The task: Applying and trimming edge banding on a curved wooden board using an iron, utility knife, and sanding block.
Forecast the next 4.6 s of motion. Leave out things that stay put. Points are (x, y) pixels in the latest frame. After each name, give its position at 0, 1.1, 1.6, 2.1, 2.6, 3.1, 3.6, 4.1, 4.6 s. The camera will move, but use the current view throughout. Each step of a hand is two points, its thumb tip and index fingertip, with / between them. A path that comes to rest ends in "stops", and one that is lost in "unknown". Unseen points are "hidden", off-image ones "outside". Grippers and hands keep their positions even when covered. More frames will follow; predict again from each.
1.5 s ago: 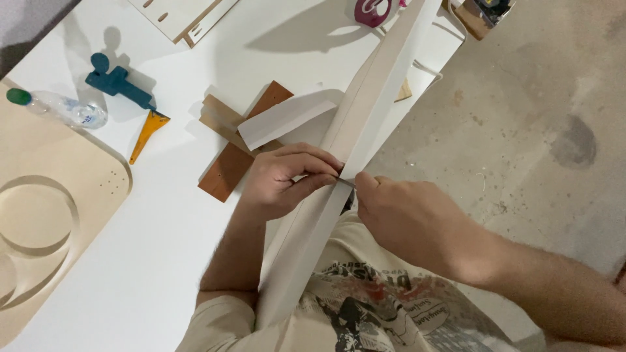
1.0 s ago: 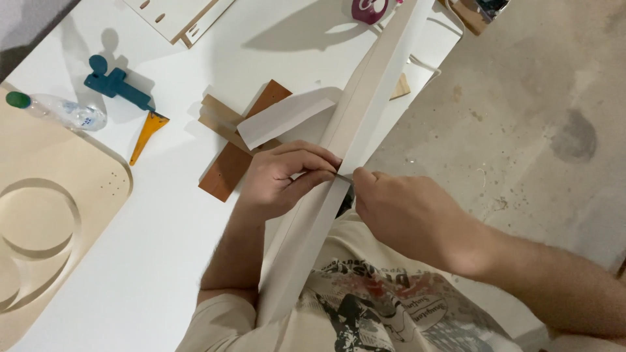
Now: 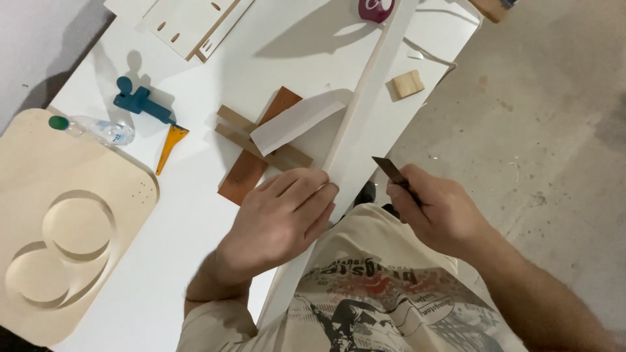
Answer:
white rounded wooden board: (335, 168) (353, 169) (358, 147) (357, 150) (365, 148) (370, 163) (353, 185) stops
yellow and black utility knife: (399, 179) (395, 134) (391, 92) (392, 92) (398, 97) (412, 127) (363, 99) stops
left hand: (334, 204)/(333, 191) (340, 208)/(346, 195) (355, 177)/(340, 170) (351, 174)/(347, 173) (355, 180)/(357, 177) (355, 174)/(325, 197) (370, 161)/(322, 198) stops
right hand: (392, 188)/(398, 198) (377, 147)/(378, 128) (373, 110)/(371, 105) (375, 109)/(373, 104) (380, 114)/(376, 108) (430, 95)/(403, 119) (363, 91)/(355, 144) (357, 97)/(351, 147) (361, 99)/(353, 146)

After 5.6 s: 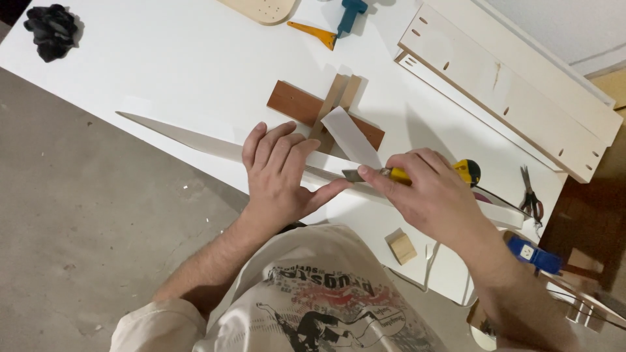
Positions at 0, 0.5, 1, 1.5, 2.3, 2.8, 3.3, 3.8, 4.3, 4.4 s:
white rounded wooden board: (326, 168) (325, 169) (326, 170) (327, 168) (327, 170) (327, 173) (325, 176) (325, 181) (327, 183) (339, 188)
yellow and black utility knife: (404, 175) (401, 169) (402, 169) (407, 160) (414, 164) (416, 170) (411, 191) (405, 224) (417, 248) hidden
left hand: (352, 179)/(316, 145) (352, 179)/(315, 147) (352, 181)/(315, 147) (353, 175)/(313, 148) (355, 177)/(312, 153) (356, 175)/(310, 156) (353, 186)/(311, 155) (352, 192)/(310, 159) (349, 187)/(317, 155) (341, 176)/(337, 156)
right hand: (398, 175)/(361, 169) (391, 177)/(360, 170) (391, 179)/(362, 173) (390, 171)/(360, 165) (386, 176)/(361, 165) (388, 178)/(362, 164) (386, 180)/(360, 170) (381, 185)/(357, 176) (392, 171)/(372, 162) (401, 165)/(388, 148)

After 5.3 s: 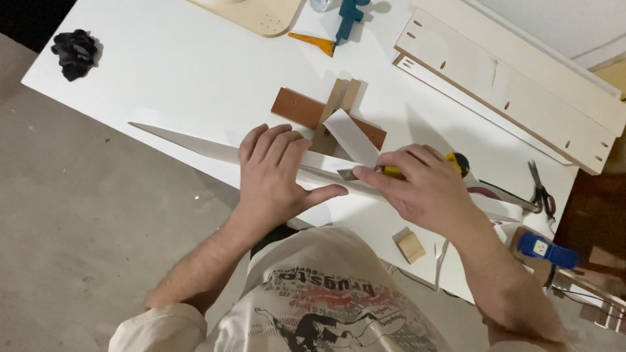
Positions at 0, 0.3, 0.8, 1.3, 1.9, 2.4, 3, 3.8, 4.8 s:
white rounded wooden board: (325, 173) (321, 170) (320, 170) (342, 177) (357, 176) (365, 184) (356, 192) (350, 235) (332, 205)
yellow and black utility knife: (396, 171) (397, 172) (397, 170) (429, 160) (419, 268) (425, 252) (431, 234) stops
folded white paper sheet: (352, 138) (352, 138) (352, 138) (352, 138) (352, 138) (352, 138) (357, 154) (330, 175) (356, 167)
left hand: (349, 184)/(308, 146) (350, 181)/(307, 149) (348, 178)/(306, 154) (339, 173)/(335, 146) (327, 159)/(327, 158) (323, 166)/(319, 174) (333, 190)/(336, 189) (286, 181)/(299, 137) (310, 173)/(322, 167)
right hand: (377, 180)/(360, 173) (376, 184)/(355, 174) (376, 181)/(352, 172) (414, 174)/(404, 158) (440, 243)/(433, 243) (428, 214)/(427, 212) (384, 170)/(391, 159) (414, 215)/(412, 207) (550, 282)/(558, 285)

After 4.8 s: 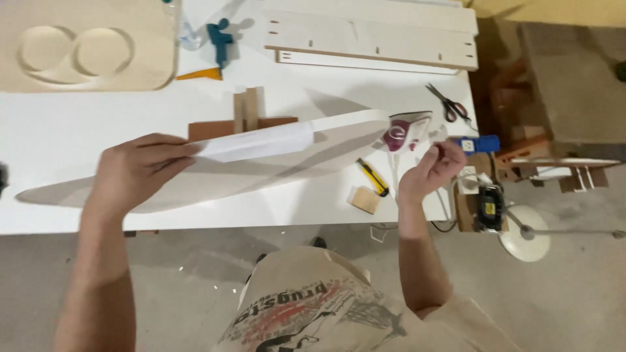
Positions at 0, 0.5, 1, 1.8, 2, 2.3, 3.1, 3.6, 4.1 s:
white rounded wooden board: (225, 176) (225, 171) (230, 173) (215, 176) (214, 176) (214, 175) (214, 176) (207, 177) (212, 177)
folded white paper sheet: (252, 144) (248, 146) (258, 137) (209, 148) (204, 148) (191, 149) (210, 147) (184, 153) (200, 149)
purple and white clothes iron: (405, 133) (411, 120) (368, 72) (238, 121) (225, 121) (202, 125) (242, 115) (194, 128) (226, 123)
left hand: (188, 157)/(194, 147) (190, 159)/(187, 141) (184, 154)/(185, 145) (142, 161)/(143, 159) (140, 159)/(140, 160) (141, 158)/(136, 159) (143, 158)/(136, 162) stops
right hand: (438, 149)/(442, 147) (411, 129)/(414, 134) (373, 59)/(402, 37) (230, 118)/(268, 93) (217, 120)/(255, 93) (200, 126)/(239, 96) (238, 114)/(266, 81) (198, 133)/(234, 95) (233, 127)/(268, 87)

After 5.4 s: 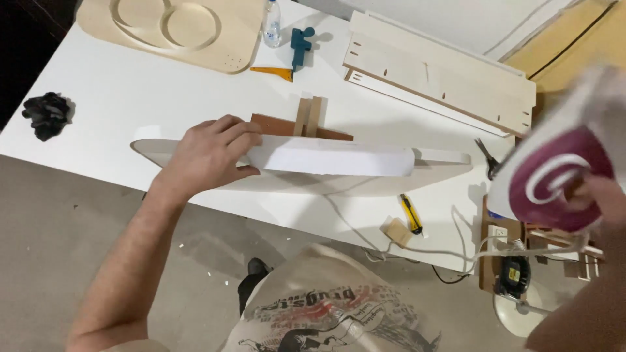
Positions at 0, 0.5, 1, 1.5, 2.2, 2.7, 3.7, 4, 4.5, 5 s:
white rounded wooden board: (298, 181) (311, 172) (311, 172) (307, 176) (287, 173) stops
folded white paper sheet: (331, 157) (309, 103) (278, 113) (266, 129) (270, 119) (264, 116) (272, 124) stops
purple and white clothes iron: (560, 166) (480, 207) (468, 206) (462, 205) stops
small wooden sanding block: (397, 233) (397, 233) (397, 233) (397, 232) (368, 159) (335, 151) (320, 158) (332, 155) (377, 155) (305, 154)
left hand: (259, 168)/(253, 141) (228, 100)/(216, 119) (227, 115)/(246, 80) (223, 131)/(260, 86) (228, 124)/(252, 74) (228, 127)/(254, 75) (232, 130)/(256, 78) (233, 128)/(255, 77) stops
right hand: (576, 188)/(561, 206) (467, 213)/(484, 209) (451, 212)/(462, 221) (392, 241)/(401, 240) (361, 181)/(364, 145) (328, 171)/(339, 142) (316, 179)/(323, 147) (328, 175)/(337, 145) (372, 175)/(378, 142) (302, 175)/(298, 138)

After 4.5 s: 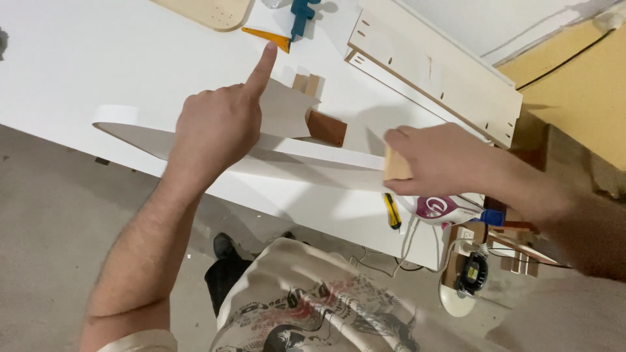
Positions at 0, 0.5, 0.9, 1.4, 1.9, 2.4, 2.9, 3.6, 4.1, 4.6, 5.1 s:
white rounded wooden board: (279, 161) (283, 162) (275, 165) (276, 165) (290, 164) (294, 174) (279, 165) (293, 157) (293, 157) (303, 162) (300, 158)
folded white paper sheet: (285, 110) (281, 110) (273, 112) (282, 115) (283, 110) (271, 91) (276, 107) (293, 81) (326, 89) (440, 89) hidden
small wooden sanding block: (396, 164) (323, 156) (298, 151) (458, 184) (347, 163) (264, 160) (412, 183) (367, 217) (381, 234) stops
left hand: (234, 107)/(268, 50) (235, 110)/(265, 48) (231, 114)/(241, 49) (235, 103)/(235, 51) (236, 108)/(249, 45) (250, 120)/(230, 47) (231, 93)/(221, 43) (224, 70)/(222, 88) (233, 72)/(240, 83) (306, 162)/(326, 147) (311, 151)/(324, 152)
right hand: (386, 185)/(394, 147) (313, 177)/(310, 133) (292, 173)/(303, 136) (446, 203)/(462, 173) (339, 184)/(351, 148) (260, 178)/(272, 141) (400, 201)/(416, 170) (353, 226)/(363, 208) (398, 171)/(417, 153) (464, 99)/(465, 97) (383, 162)/(383, 138)

